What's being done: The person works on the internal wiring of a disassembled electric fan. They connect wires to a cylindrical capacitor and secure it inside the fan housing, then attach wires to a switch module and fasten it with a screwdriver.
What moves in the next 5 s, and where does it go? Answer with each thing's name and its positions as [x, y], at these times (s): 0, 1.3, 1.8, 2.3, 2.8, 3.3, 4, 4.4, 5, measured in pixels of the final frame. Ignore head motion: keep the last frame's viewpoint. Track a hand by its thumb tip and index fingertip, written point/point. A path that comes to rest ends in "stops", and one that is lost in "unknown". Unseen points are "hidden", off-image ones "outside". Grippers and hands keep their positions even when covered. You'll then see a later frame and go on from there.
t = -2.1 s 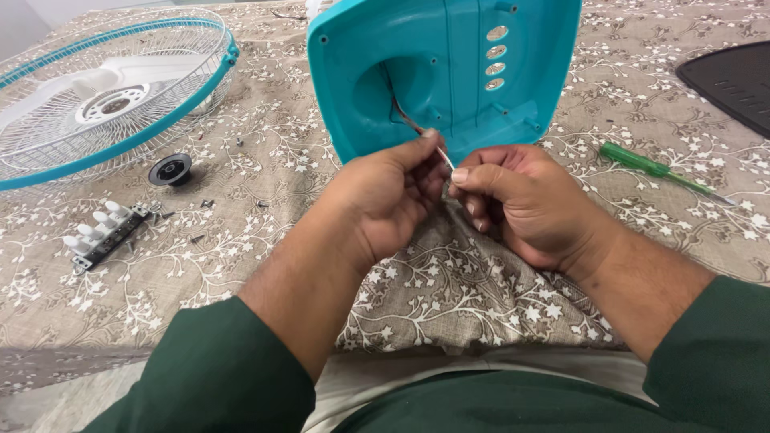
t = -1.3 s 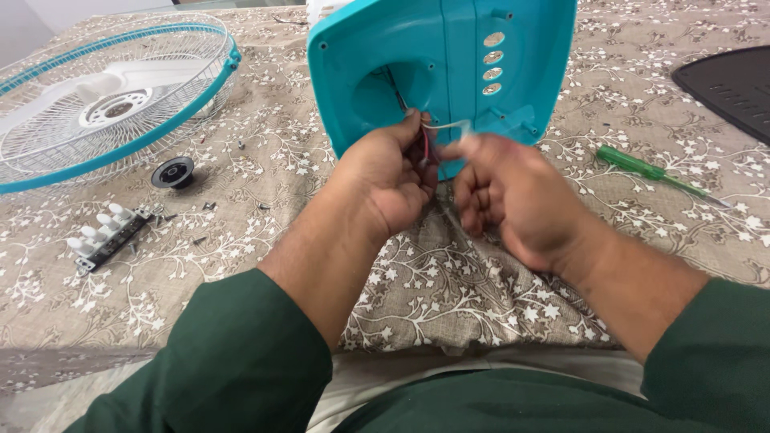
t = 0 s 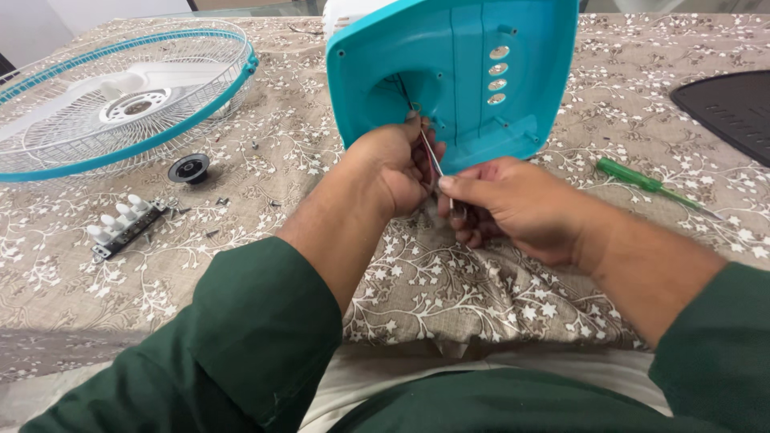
bundle of colored fan wires: [419, 120] [422, 125] [424, 126] [413, 133] [417, 135] [419, 134] [408, 135] stops
left hand: [415, 112]/[427, 121] [416, 110]/[428, 123] [432, 148]/[452, 155] [435, 163]/[437, 156] [439, 162]/[443, 158] [444, 165]/[449, 159] [403, 182]/[399, 177] [128, 223]/[133, 216] [209, 185]/[213, 182]
right hand: [447, 183]/[448, 210] [451, 208]/[464, 215] [474, 185]/[463, 188] [497, 186]/[491, 197] [476, 211]/[478, 178] [495, 166]/[492, 183] [512, 151]/[506, 185] [436, 168]/[455, 194] [536, 189]/[556, 192]

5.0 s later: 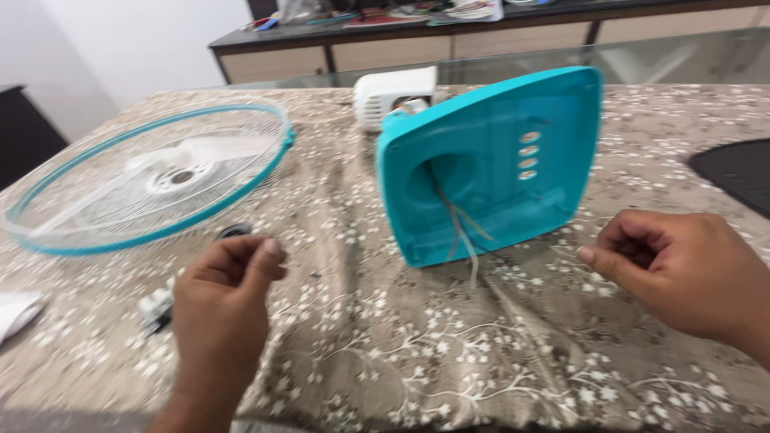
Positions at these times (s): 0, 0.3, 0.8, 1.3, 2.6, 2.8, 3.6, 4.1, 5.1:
bundle of colored fan wires: [454, 214] [454, 214] [454, 214] [454, 214] [454, 214] [454, 214] [454, 177] [464, 186] [487, 207]
white cylindrical capacitor: hidden outside outside outside [570, 407] [578, 401] [659, 397] [641, 361] [522, 265]
left hand: [272, 249]/[274, 245] [455, 275]/[446, 273] [479, 282]/[465, 276] [510, 271]/[499, 268] [616, 284]/[610, 305] [608, 298]/[586, 303] [492, 253]/[500, 247] [519, 220]/[512, 215] [510, 138]/[516, 138]
right hand: [587, 258]/[608, 262] [716, 255]/[735, 250] outside outside [606, 250]/[584, 257] [602, 248]/[574, 265] [642, 287]/[623, 299] [644, 264]/[626, 269] [519, 180]/[515, 187]

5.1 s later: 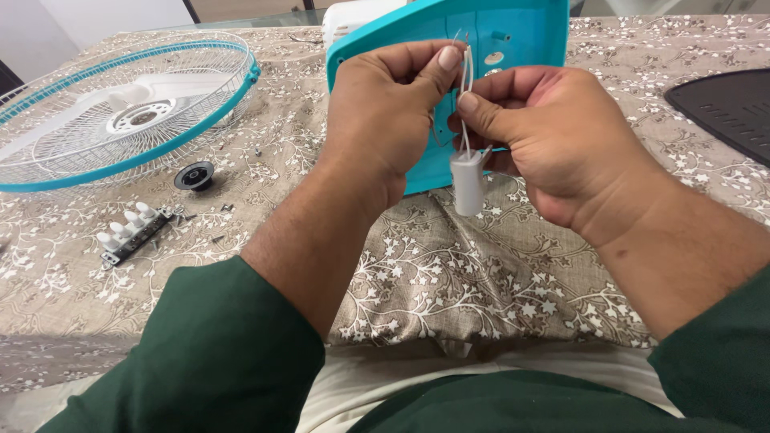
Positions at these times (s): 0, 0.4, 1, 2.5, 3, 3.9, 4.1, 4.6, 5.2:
bundle of colored fan wires: [436, 130] [436, 135] hidden [479, 134] [475, 134] [482, 134] [484, 131] [484, 143] [387, 96]
white cylindrical capacitor: [467, 183] [467, 185] [448, 216] [432, 210] [427, 215] [434, 212] [434, 210] [431, 214] [430, 214]
left hand: [455, 50]/[464, 54] [458, 51]/[467, 56] [456, 99]/[461, 122] [473, 141]/[469, 133] [465, 141]/[467, 147] [476, 142]/[476, 142] [473, 138]/[470, 144] [477, 150]/[474, 153] [475, 153]/[474, 160]
right hand: [466, 98]/[463, 107] [461, 97]/[458, 106] [456, 146]/[454, 146] [492, 127]/[495, 139] [497, 150]/[491, 117] [500, 129]/[499, 148] [504, 147]/[500, 114] [496, 145]/[499, 139] [502, 163]/[495, 128]

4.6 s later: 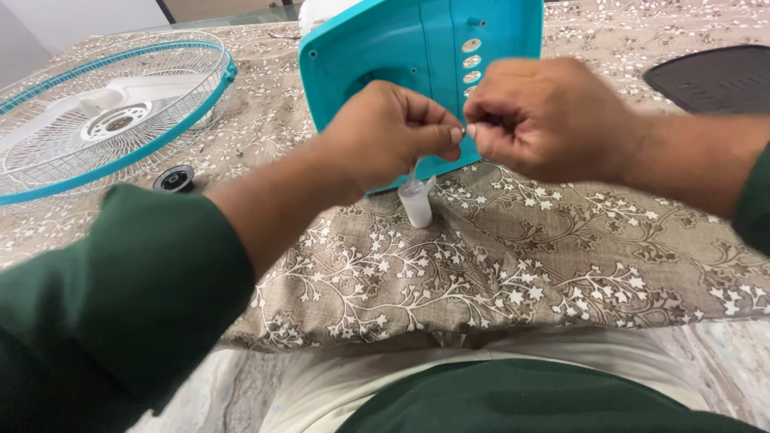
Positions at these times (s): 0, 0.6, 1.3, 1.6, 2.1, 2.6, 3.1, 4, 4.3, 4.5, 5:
bundle of colored fan wires: [464, 130] [366, 87] [373, 87] [368, 80] [366, 84] [364, 83] [363, 82] [365, 87] [364, 86] [372, 91] [370, 89]
right hand: [476, 132]/[479, 126] [484, 149]/[475, 115] [478, 148]/[473, 153] [491, 151]/[491, 133] [476, 137]/[480, 138] [479, 140]/[482, 107] [467, 131]/[474, 127] [470, 123]/[466, 113] [465, 126]/[470, 142] [468, 126]/[471, 141] [468, 129]/[472, 117]

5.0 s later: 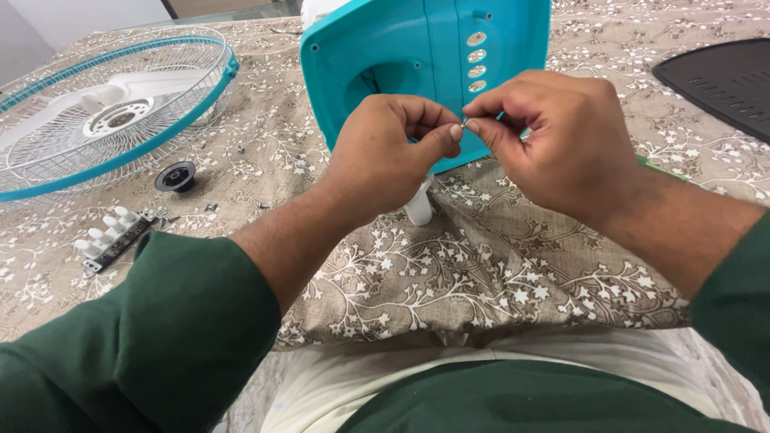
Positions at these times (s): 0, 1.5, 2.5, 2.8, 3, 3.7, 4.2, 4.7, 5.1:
bundle of colored fan wires: [372, 83] [370, 83] [390, 122] stops
white cylindrical capacitor: [419, 207] [421, 212] [412, 187] stops
small dark screw: [211, 207] [211, 207] [211, 207] [211, 207] [211, 207] [211, 207] [204, 204] [204, 222] [394, 221]
left hand: [458, 132]/[456, 136] [454, 133]/[445, 133] [282, 218]/[280, 212] [173, 233]/[163, 225] [117, 238]/[103, 226] [134, 230]/[130, 220] [172, 232]/[168, 229] [177, 232]/[168, 226] [203, 203]/[196, 189]
right hand: [471, 123]/[475, 111] [460, 113]/[463, 134] [425, 189]/[480, 197] [347, 264]/[393, 254] [284, 289]/[299, 265] [201, 201]/[205, 174] [195, 207]/[213, 201] [208, 226]/[203, 218] [408, 230]/[395, 220]

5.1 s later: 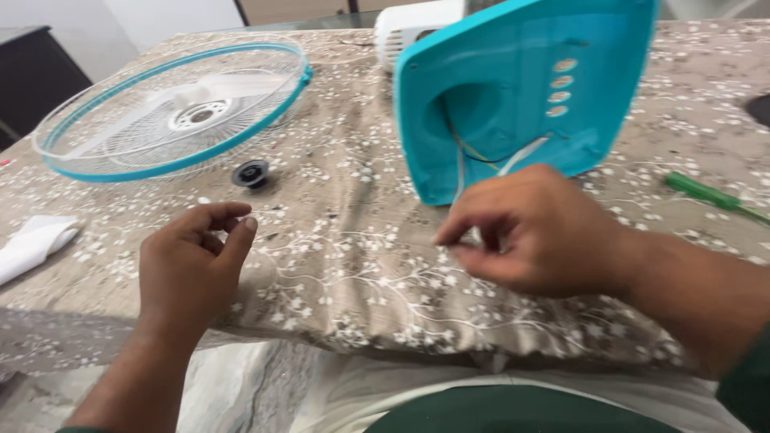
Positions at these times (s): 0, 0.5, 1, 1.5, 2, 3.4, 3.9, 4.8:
bundle of colored fan wires: [461, 146] [461, 146] [411, 137] [414, 92] hidden hidden hidden hidden
white cylindrical capacitor: [463, 210] [468, 210] [463, 176] [429, 117] [442, 113] [443, 113] [442, 113] [451, 108]
small dark screw: [440, 245] [551, 191] [543, 195] [543, 195] [546, 194] [547, 167] [466, 96] hidden
left hand: [251, 223]/[244, 209] [486, 225]/[441, 183] [456, 149]/[422, 132] [457, 111]/[418, 97] [470, 134]/[426, 81] [453, 132]/[425, 82] [454, 131]/[424, 82] [465, 102]/[432, 89]
right hand: [459, 257]/[445, 246] [569, 198]/[562, 189] [561, 201]/[553, 191] [563, 202]/[554, 193] [560, 202]/[553, 193] [558, 176]/[550, 167] [474, 105]/[475, 98] [483, 135]/[479, 129]

